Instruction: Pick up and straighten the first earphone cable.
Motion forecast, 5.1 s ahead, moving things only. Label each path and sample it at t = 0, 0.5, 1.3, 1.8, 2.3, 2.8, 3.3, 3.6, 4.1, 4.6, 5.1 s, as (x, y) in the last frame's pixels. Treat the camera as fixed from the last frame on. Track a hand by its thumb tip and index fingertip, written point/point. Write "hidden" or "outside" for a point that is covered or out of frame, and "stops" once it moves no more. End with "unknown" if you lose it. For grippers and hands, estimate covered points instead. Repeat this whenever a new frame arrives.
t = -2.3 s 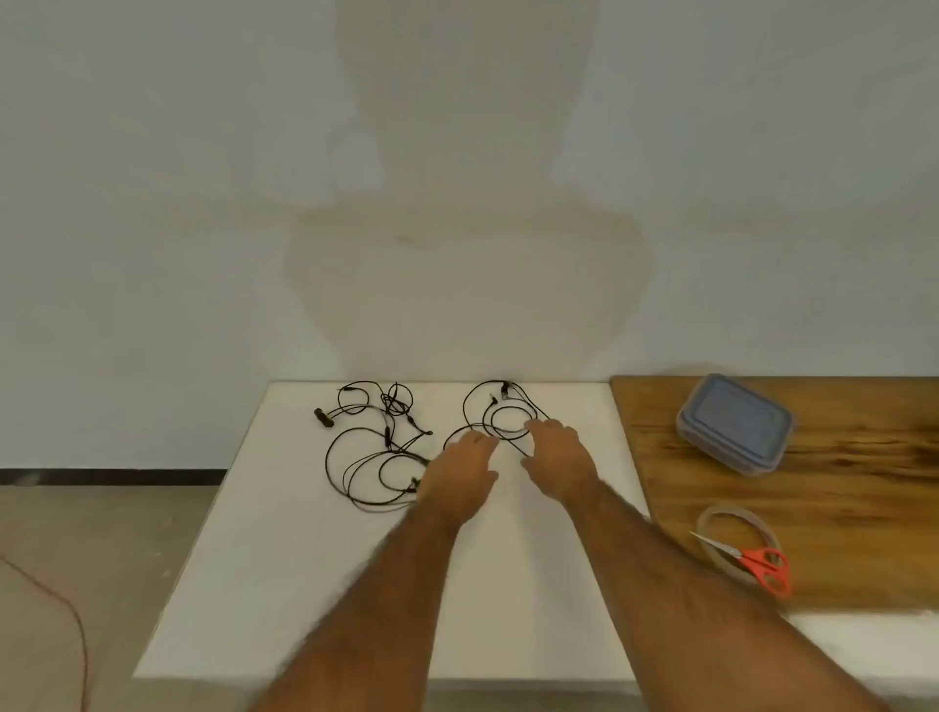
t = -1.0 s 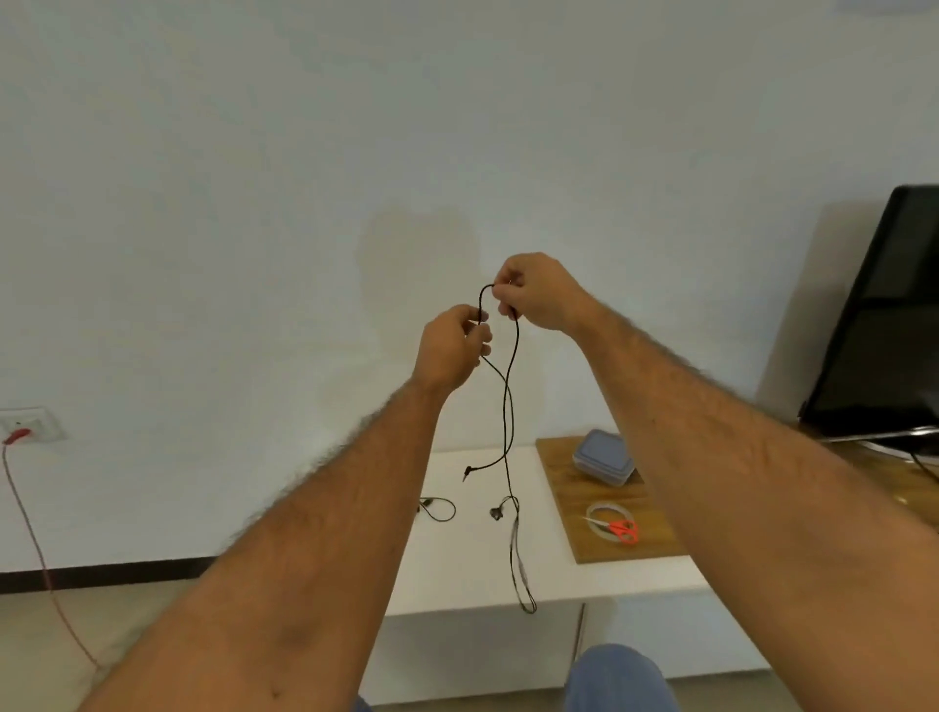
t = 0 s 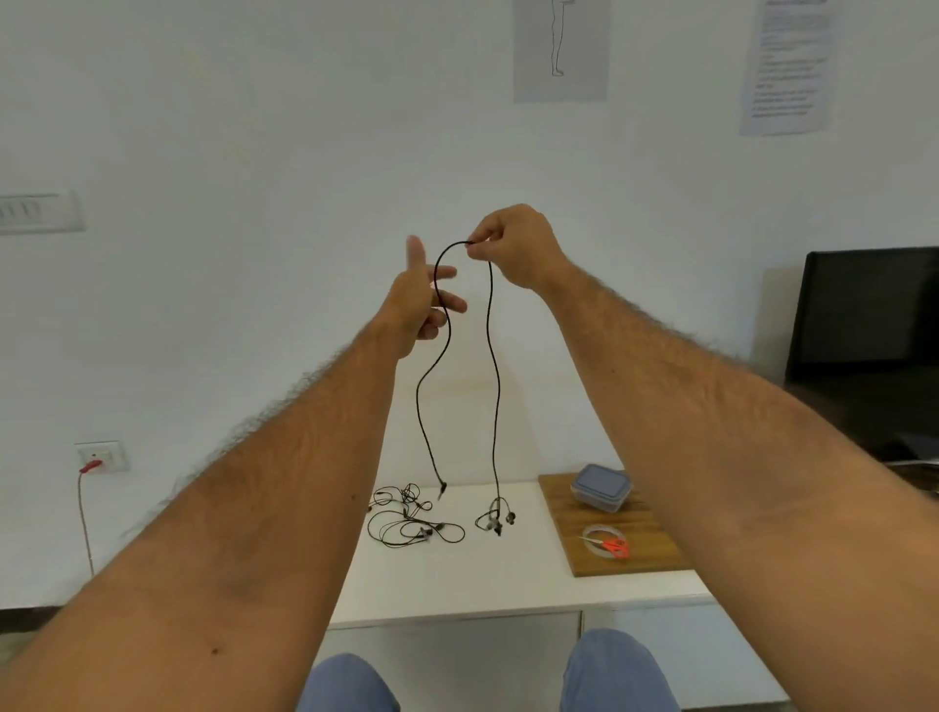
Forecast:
black wired earphones: (490, 316) (457, 313) (474, 361) (520, 322) (496, 206) (497, 305) (483, 291) (467, 223) (472, 356) (487, 205) (489, 217)
left hand: (419, 241)/(456, 278) (445, 309)/(438, 320) (458, 242)/(459, 252) (450, 242)/(465, 272) (440, 254)/(452, 284) (475, 223)/(475, 256) (441, 203)/(445, 227) (457, 231)/(474, 251) (486, 212)/(491, 237) (461, 199)/(464, 233) (476, 205)/(469, 247)
right hand: (469, 248)/(468, 248) (507, 155)/(500, 143) (457, 258)/(453, 256) (507, 225)/(498, 202) (534, 178)/(523, 189) (464, 257)/(452, 245) (462, 153)/(446, 158) (505, 147)/(498, 149) (442, 188)/(459, 226) (494, 179)/(504, 222) (498, 207)/(513, 212)

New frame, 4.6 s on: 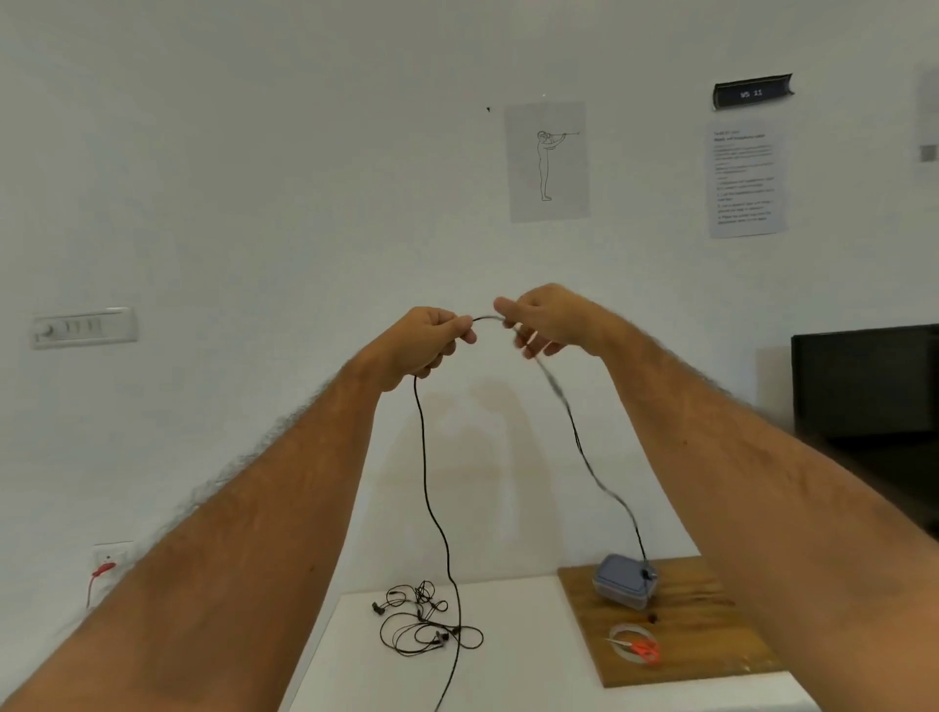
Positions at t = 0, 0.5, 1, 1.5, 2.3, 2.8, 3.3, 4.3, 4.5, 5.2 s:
black wired earphones: (491, 319) (493, 328) (502, 397) (539, 366) (544, 413) (541, 397) (538, 394) (495, 440) (498, 441) (547, 441)
left hand: (469, 317)/(473, 343) (482, 322)/(477, 355) (487, 322)/(487, 348) (466, 313)/(470, 340) (469, 321)/(472, 352) (456, 328)/(463, 358) (452, 302)/(482, 351) (432, 245)/(456, 265) (429, 268)/(449, 287) (461, 346)/(474, 381)
right hand: (495, 300)/(506, 331) (500, 322)/(513, 324) (461, 313)/(467, 327) (521, 299)/(516, 301) (494, 319)/(493, 307) (518, 279)/(513, 288) (482, 299)/(479, 312) (441, 341)/(428, 361) (430, 358)/(428, 367) (485, 343)/(485, 345)

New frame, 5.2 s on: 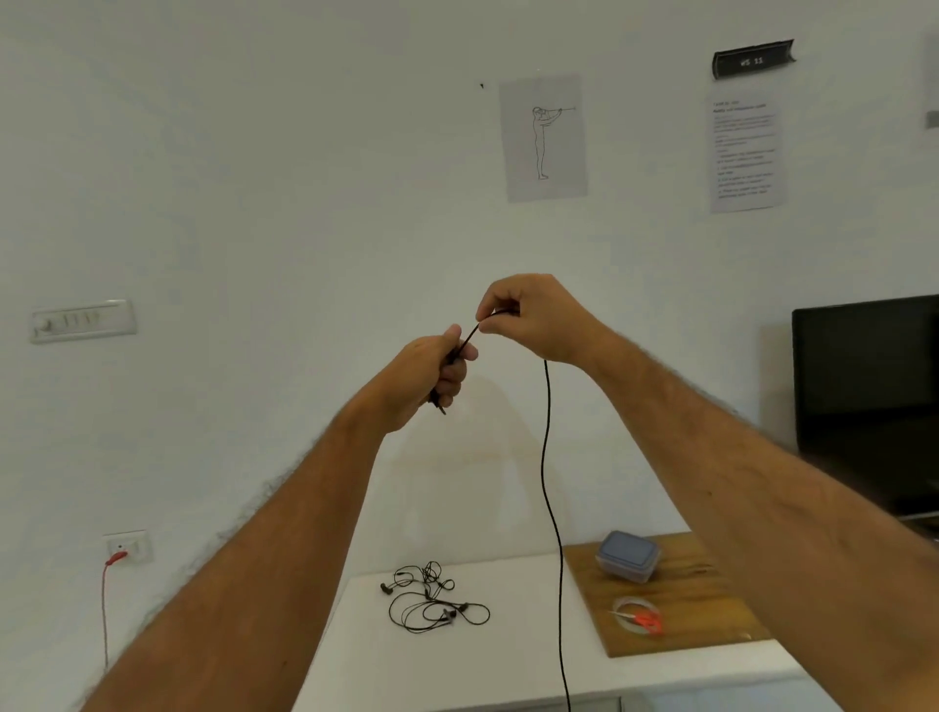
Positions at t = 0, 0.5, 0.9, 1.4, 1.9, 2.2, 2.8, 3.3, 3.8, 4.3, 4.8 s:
black wired earphones: (547, 418) (528, 414) (489, 446) (552, 418) (556, 394) (554, 397) (496, 452) (528, 420) (551, 399) (549, 405) (571, 411)
left hand: (459, 326)/(473, 361) (483, 321)/(508, 339) (448, 285)/(477, 289) (464, 322)/(475, 356) (469, 317)/(503, 353) (482, 312)/(492, 352) (451, 279)/(474, 289) (460, 322)/(475, 355) (472, 305)/(485, 346) (412, 285)/(437, 331) (410, 330)/(431, 333)
right hand: (483, 322)/(483, 324) (486, 312)/(483, 319) (450, 390)/(441, 406) (471, 349)/(477, 348) (491, 322)/(486, 318) (489, 316)/(491, 314) (458, 390)/(443, 404) (474, 347)/(473, 355) (495, 306)/(488, 305) (480, 345)/(476, 348) (484, 402)/(480, 404)

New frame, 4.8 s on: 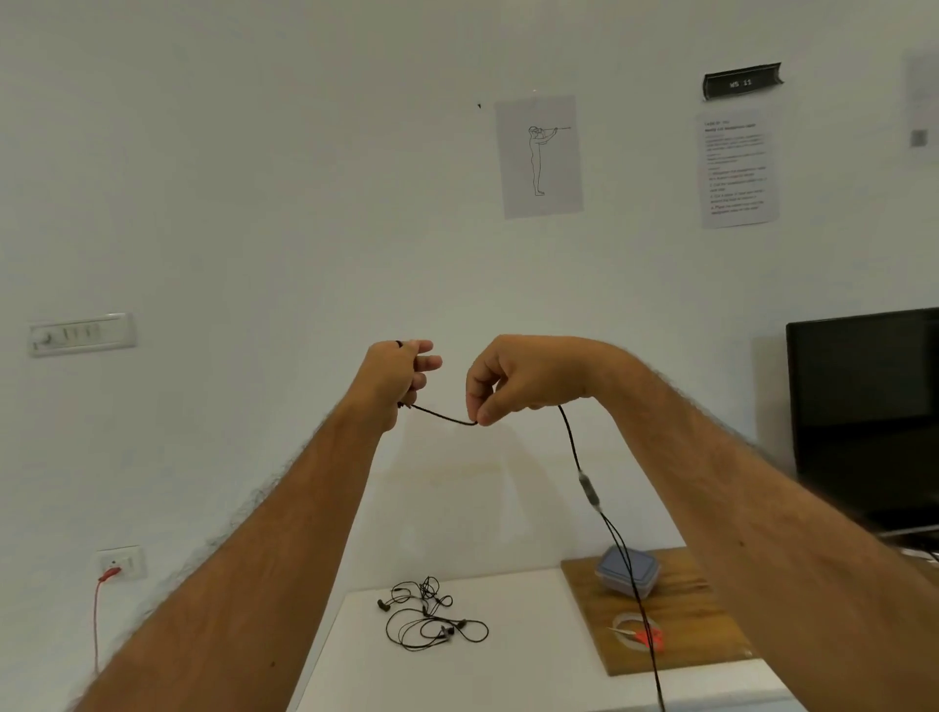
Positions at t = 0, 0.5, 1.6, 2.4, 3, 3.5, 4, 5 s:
black wired earphones: (566, 426) (536, 425) (526, 427) (455, 397) (479, 375) (489, 376) (479, 364) (479, 383)
left hand: (407, 345)/(428, 348) (451, 360)/(471, 375) (485, 340)/(493, 372) (449, 321)/(469, 332) (473, 344)/(490, 393) (488, 318)/(511, 358) (475, 294)/(499, 327) (492, 342)/(487, 393)
right hand: (480, 417)/(475, 419) (466, 348)/(462, 353) (482, 344)/(483, 344) (461, 413)/(459, 426) (489, 364)/(485, 366) (495, 341)/(487, 353) (471, 402)/(461, 421) (498, 370)/(500, 369)

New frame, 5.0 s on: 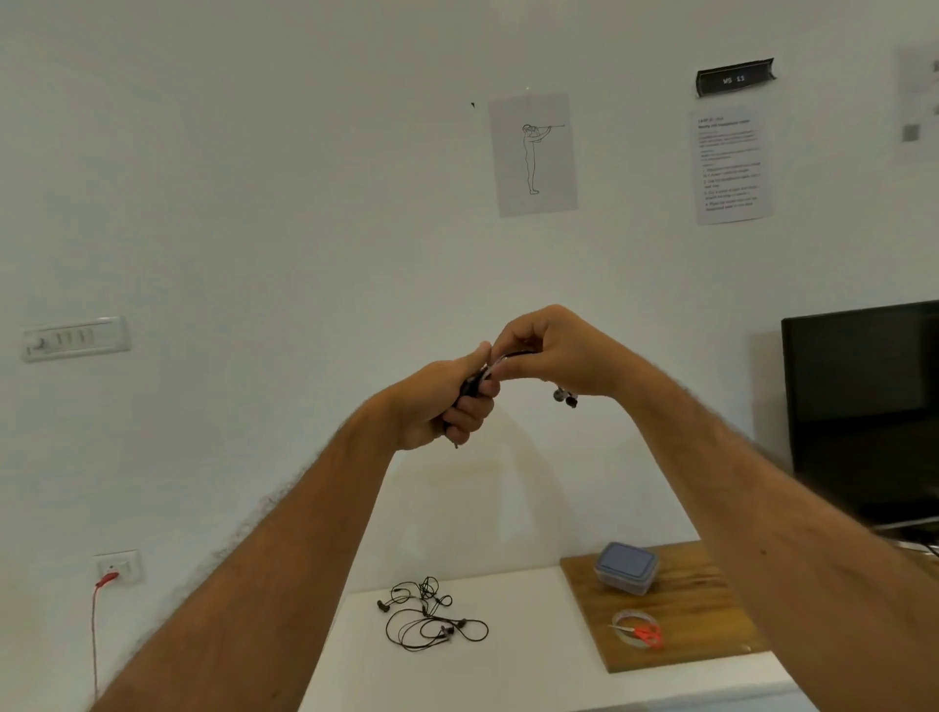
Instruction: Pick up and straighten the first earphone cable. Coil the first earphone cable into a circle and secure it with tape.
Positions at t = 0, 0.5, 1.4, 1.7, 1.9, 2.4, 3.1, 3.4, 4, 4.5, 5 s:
black wired earphones: (474, 382) (487, 387) (467, 475) (474, 513) (480, 524) (489, 560) (529, 642) (532, 650) stops
left hand: (487, 341)/(482, 392) (480, 342)/(456, 373) (453, 447)/(437, 474) (467, 491)/(466, 507) (474, 505)/(476, 518) (483, 547)/(489, 563) (520, 645)/(513, 648) (524, 650)/(515, 651) (527, 646)/(514, 651) (518, 638)/(510, 647) (516, 631)/(511, 641)
right hand: (493, 369)/(495, 368) (488, 357)/(474, 369) (467, 474)/(463, 482) (484, 511)/(476, 519) (489, 524)/(481, 529) (502, 560)/(496, 565) (539, 640)/(535, 647) (543, 643)/(544, 652) (546, 642)/(555, 654) (564, 639)/(557, 650) (564, 634)/(554, 641)

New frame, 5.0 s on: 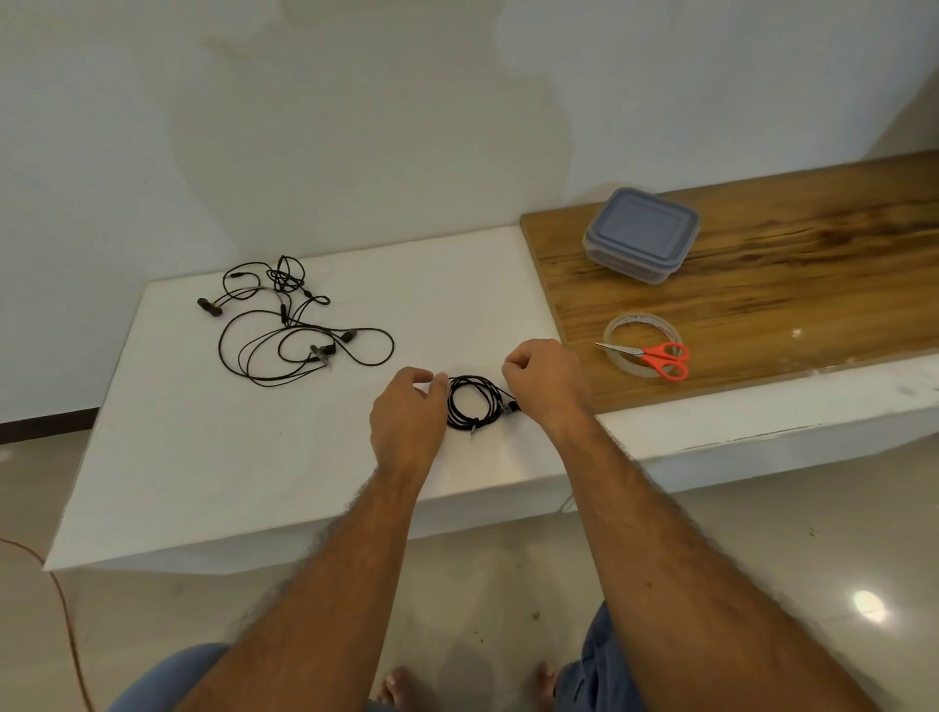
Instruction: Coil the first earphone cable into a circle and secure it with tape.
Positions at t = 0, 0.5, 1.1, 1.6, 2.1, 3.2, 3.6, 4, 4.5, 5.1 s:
orange-handled scissors: (651, 355) (651, 355) (646, 358) (645, 360) (647, 362) (635, 437) (617, 434) (598, 412) (595, 408) (626, 386)
left hand: (438, 370)/(430, 376) (561, 363)/(555, 351) (603, 360)/(605, 338) (608, 354)/(604, 353) (598, 356)/(599, 358) (587, 394)/(578, 396) (573, 392)/(565, 394) (562, 395)/(554, 397) (556, 398)/(549, 402) (566, 380)/(564, 384)
right hand: (522, 367)/(504, 375) (679, 339)/(664, 332) (659, 365)/(653, 348) (668, 365)/(658, 339) (663, 373)/(659, 345) (639, 449)/(622, 450) (614, 433)/(600, 445) (594, 416)/(583, 426) (590, 420)/(583, 422) (626, 400)/(626, 392)

